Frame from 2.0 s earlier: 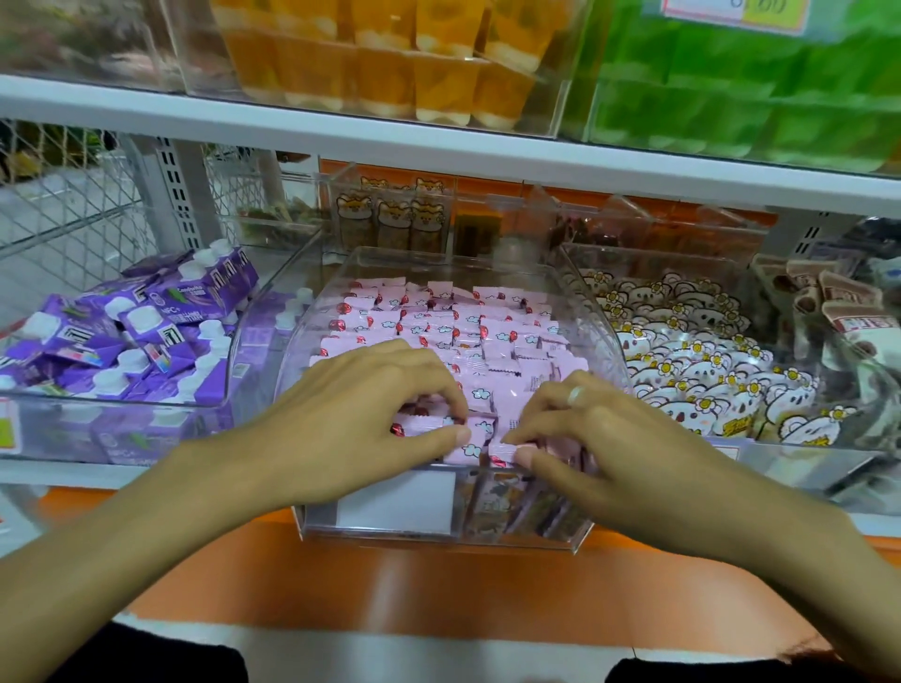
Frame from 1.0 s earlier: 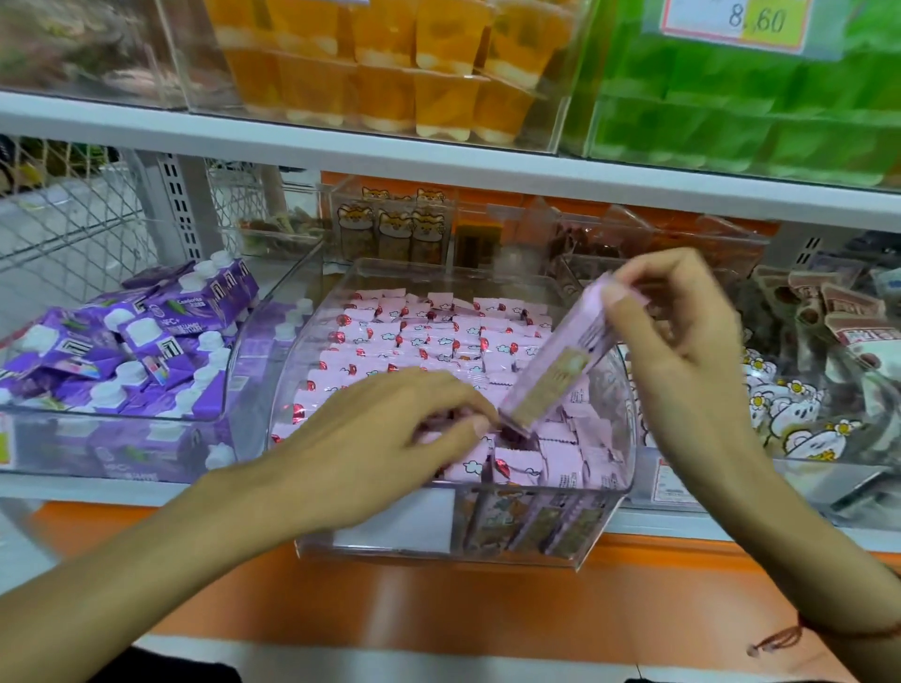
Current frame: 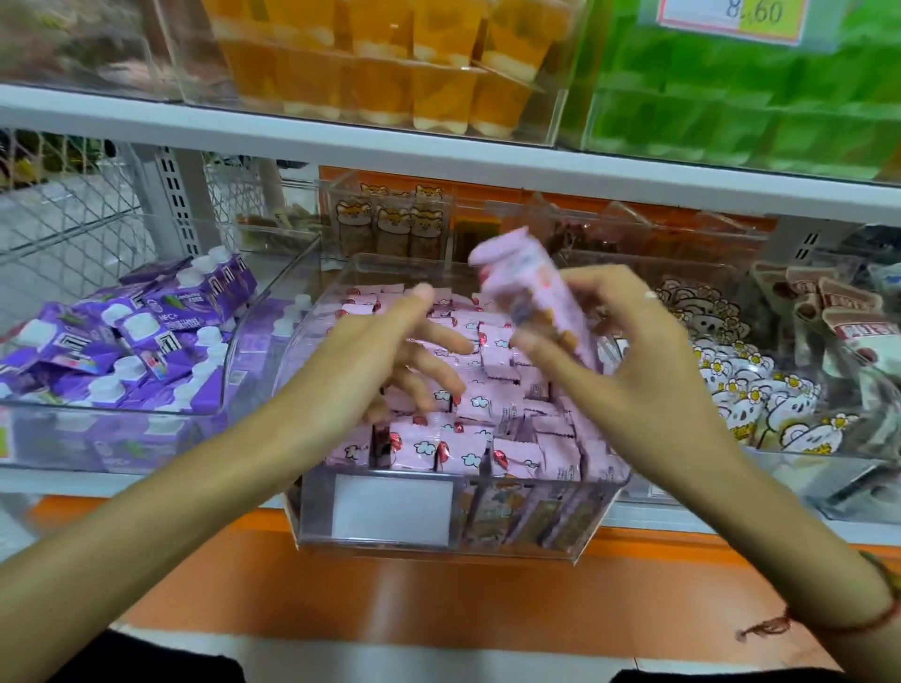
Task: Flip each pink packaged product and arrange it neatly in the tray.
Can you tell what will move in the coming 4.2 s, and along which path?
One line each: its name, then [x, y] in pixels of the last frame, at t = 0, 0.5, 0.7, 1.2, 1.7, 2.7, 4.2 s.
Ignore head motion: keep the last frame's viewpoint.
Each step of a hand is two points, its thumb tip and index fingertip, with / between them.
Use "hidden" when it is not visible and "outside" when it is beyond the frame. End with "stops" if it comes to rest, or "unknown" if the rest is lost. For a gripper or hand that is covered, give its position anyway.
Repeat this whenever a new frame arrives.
pink snack packet: [535, 299] [525, 367] [546, 375] [514, 445] [516, 435] stops
pink snack packet: hidden hidden hidden hidden [505, 399] [540, 342] [526, 342]
left hand: [446, 297]/[474, 365] [472, 413]/[482, 416] [469, 413]/[477, 416] [470, 415]/[475, 414] [477, 420]/[502, 389] [495, 369]/[482, 328] [466, 396]/[492, 383]
right hand: [509, 335]/[529, 295] [498, 369]/[516, 287] [519, 380]/[564, 315] [503, 418]/[476, 417] [498, 380]/[494, 375] [590, 285]/[583, 293] [510, 349]/[539, 300]

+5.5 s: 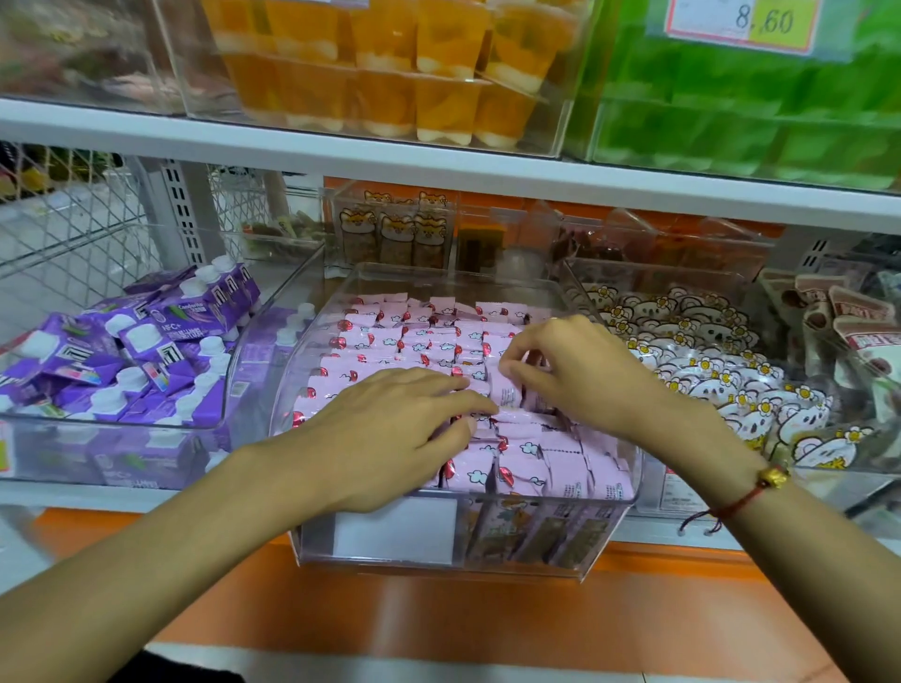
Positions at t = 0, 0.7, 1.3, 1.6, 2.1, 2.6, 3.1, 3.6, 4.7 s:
pink snack packet: [505, 386] [500, 337] [510, 307] [539, 315] [529, 358] [511, 405] hidden hidden hidden
pink snack packet: hidden hidden hidden hidden hidden hidden [499, 370] [497, 354] [488, 347]
left hand: [475, 413]/[503, 396] [500, 359]/[509, 316] [432, 309]/[455, 344] [472, 401]/[486, 360] [464, 404]/[480, 384] [464, 392]/[480, 377] [493, 406]/[509, 372] [489, 398]/[506, 373] [461, 296]/[479, 337]
right hand: [499, 361]/[502, 372] [560, 278]/[535, 286] [496, 320]/[492, 305] [525, 317]/[551, 287] [520, 351]/[529, 310] [498, 388]/[487, 387] [493, 366]/[489, 358] [490, 339]/[494, 342] [485, 356]/[458, 276]

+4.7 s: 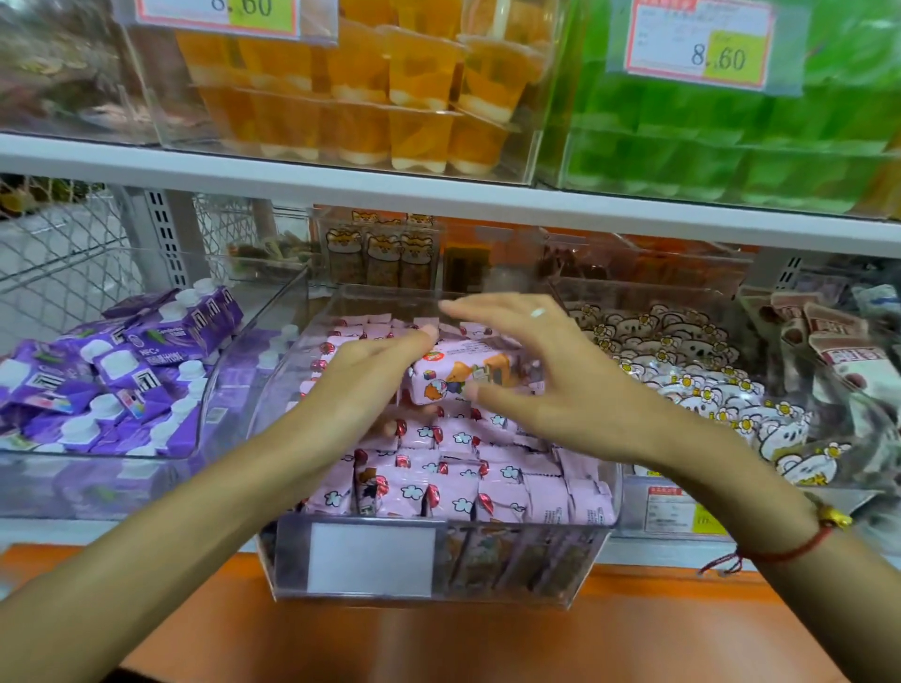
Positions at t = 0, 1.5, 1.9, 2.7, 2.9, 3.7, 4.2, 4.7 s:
pink snack packet: [465, 372] [507, 412] hidden hidden hidden hidden hidden hidden
pink snack packet: hidden hidden [512, 394] [518, 363] [534, 318] [526, 318] [523, 326] [514, 392]
left hand: [439, 320]/[458, 361] [463, 389]/[488, 368] [472, 396]/[493, 384] [504, 393]/[489, 385] [522, 387]/[500, 305] [447, 244]/[493, 323] [479, 395]/[492, 382] [480, 397]/[493, 378]
right hand: [463, 380]/[435, 301] [531, 339]/[520, 342] [502, 396]/[497, 377] [527, 301]/[527, 310] [605, 257]/[594, 270] [508, 314]/[503, 299] [511, 322]/[531, 281] [517, 382]/[487, 383]

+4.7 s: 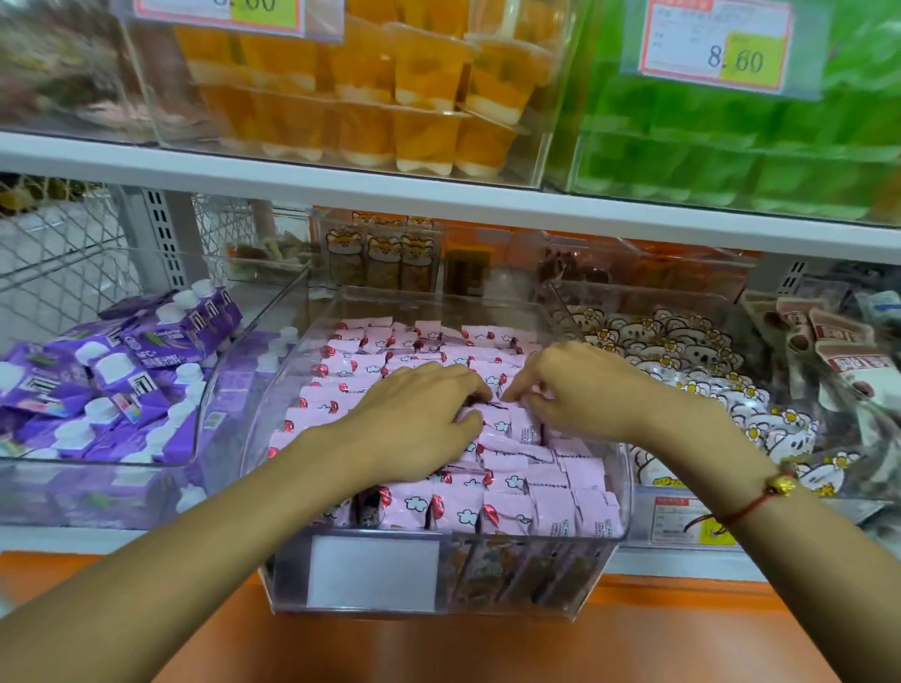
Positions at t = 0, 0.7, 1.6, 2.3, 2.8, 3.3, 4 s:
pink snack packet: hidden [542, 384] [510, 323] [545, 331] [548, 337] [537, 379] hidden
left hand: [484, 403]/[496, 383] [510, 419]/[526, 395] [508, 327]/[494, 307] [487, 359]/[499, 368] [490, 403]/[501, 393] [488, 402]/[502, 391] [482, 424]/[503, 409]
right hand: [521, 389]/[490, 389] [527, 387]/[530, 374] [582, 296]/[566, 293] [542, 331]/[528, 317] [543, 342]/[547, 296] [534, 371]/[521, 373] [498, 425]/[504, 398]

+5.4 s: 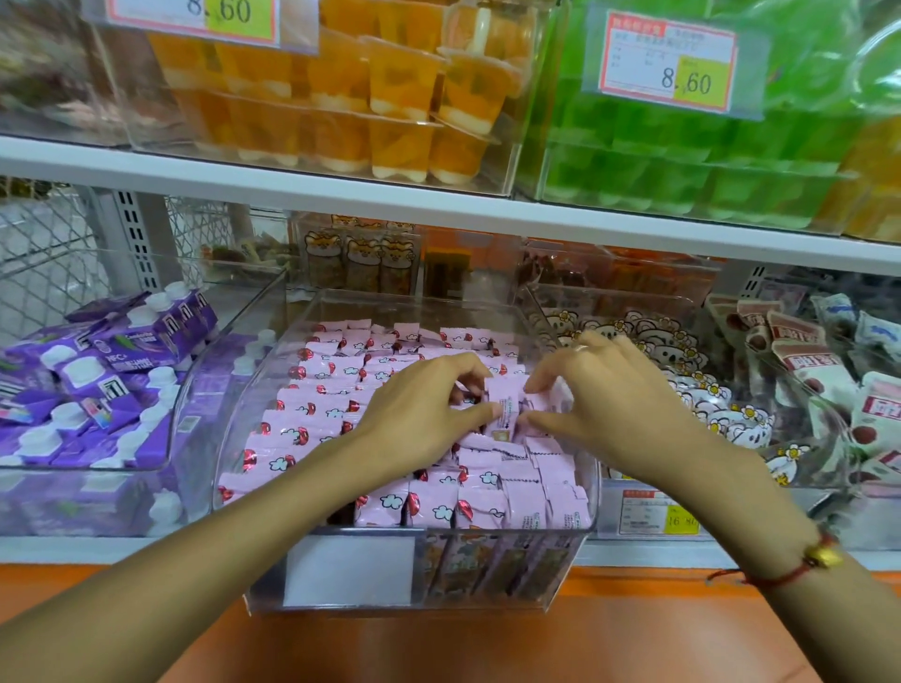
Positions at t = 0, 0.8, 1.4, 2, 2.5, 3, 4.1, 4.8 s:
pink snack packet: [503, 404] [523, 340] [560, 325] [510, 404] [495, 426] hidden hidden hidden
pink snack packet: hidden hidden hidden hidden hidden [530, 402] [522, 333] [532, 319]
left hand: [506, 401]/[493, 387] [463, 310]/[456, 308] [506, 384]/[516, 372] [464, 402]/[488, 395] [468, 392]/[493, 384] [481, 409]/[506, 393] [524, 367]/[516, 314] [450, 284]/[496, 362]
right hand: [509, 407]/[516, 372] [506, 358]/[511, 315] [563, 317]/[586, 301] [502, 397]/[496, 356] [539, 356]/[526, 353] [514, 400]/[509, 389] [587, 300]/[572, 296] [514, 346]/[523, 311]

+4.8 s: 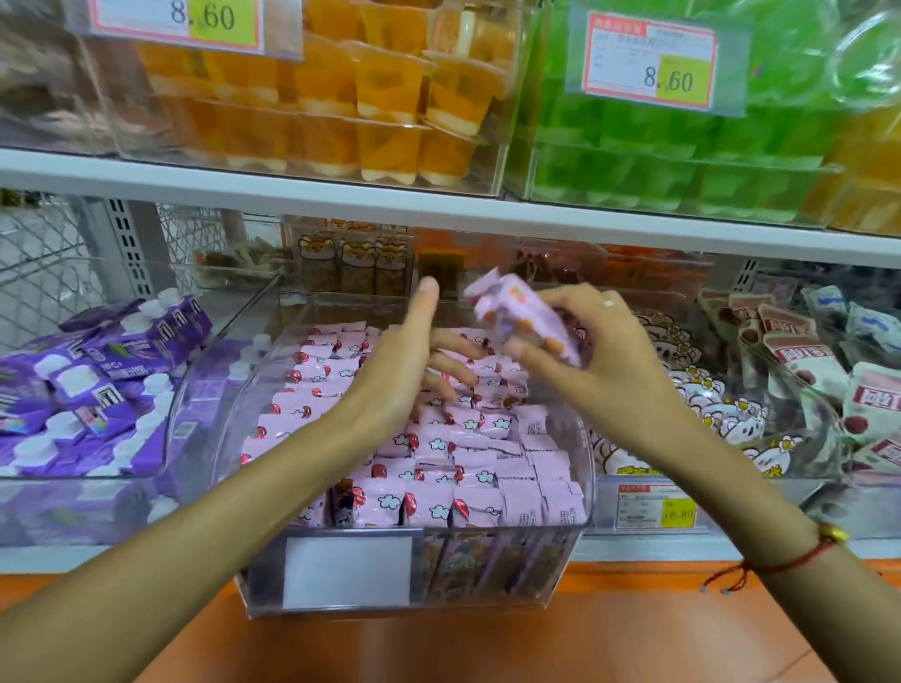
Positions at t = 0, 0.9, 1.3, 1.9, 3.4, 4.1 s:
pink snack packet: [524, 318] [521, 346] [519, 393] hidden hidden hidden
pink snack packet: [531, 421] [531, 421] [531, 421] [530, 417] [503, 331] [557, 336]
left hand: [442, 285]/[489, 362] [478, 405]/[500, 394] [478, 406]/[497, 396] [509, 442]/[531, 415] [443, 273]/[493, 322] [522, 372]/[529, 336]
right hand: [507, 345]/[515, 310] [507, 356]/[508, 299] [520, 385]/[489, 385] [514, 384]/[515, 387] [521, 368]/[516, 326] [547, 322]/[576, 268]

